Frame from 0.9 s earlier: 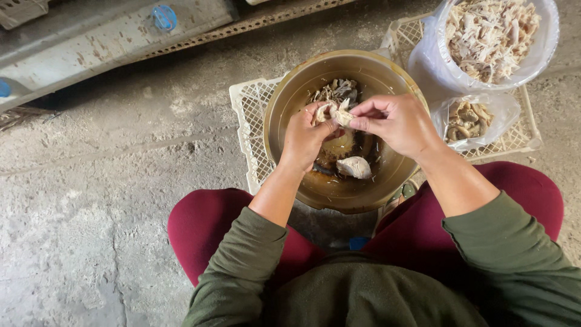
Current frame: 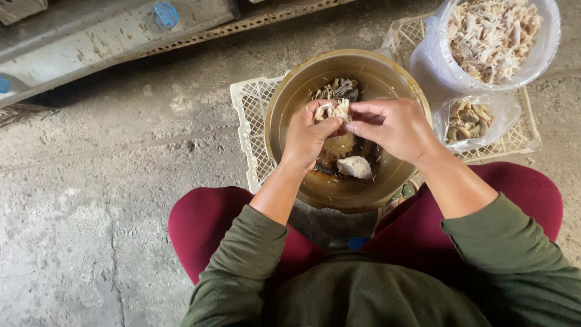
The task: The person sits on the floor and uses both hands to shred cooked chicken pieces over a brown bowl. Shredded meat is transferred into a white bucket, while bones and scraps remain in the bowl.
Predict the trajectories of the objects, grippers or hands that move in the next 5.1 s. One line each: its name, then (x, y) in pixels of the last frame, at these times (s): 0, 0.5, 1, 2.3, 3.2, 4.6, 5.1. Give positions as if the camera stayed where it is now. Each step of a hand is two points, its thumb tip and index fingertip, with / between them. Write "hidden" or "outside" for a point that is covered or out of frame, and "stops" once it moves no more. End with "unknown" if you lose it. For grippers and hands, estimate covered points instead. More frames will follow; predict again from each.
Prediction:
partly shredded cooked chicken piece: (333, 112) (343, 119) (340, 115) (340, 115) (338, 116) (340, 117) (344, 118)
left hand: (340, 120)/(340, 108) (343, 123)/(345, 111) (349, 125)/(346, 112) (344, 121)/(344, 111) (346, 123)/(345, 114) (350, 125)/(348, 114) (350, 124)/(349, 120)
right hand: (353, 123)/(352, 108) (363, 110)/(361, 104) (359, 116)/(357, 110) (369, 100)/(367, 93) (362, 109)/(358, 101) (359, 124)/(354, 110) (365, 111)/(355, 106)

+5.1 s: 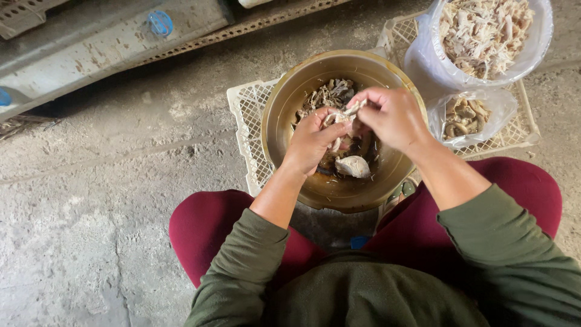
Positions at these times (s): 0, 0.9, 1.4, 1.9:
right hand: (361, 110)/(352, 105) (350, 123)/(343, 109) (357, 119)/(350, 113) (354, 123)/(348, 117)

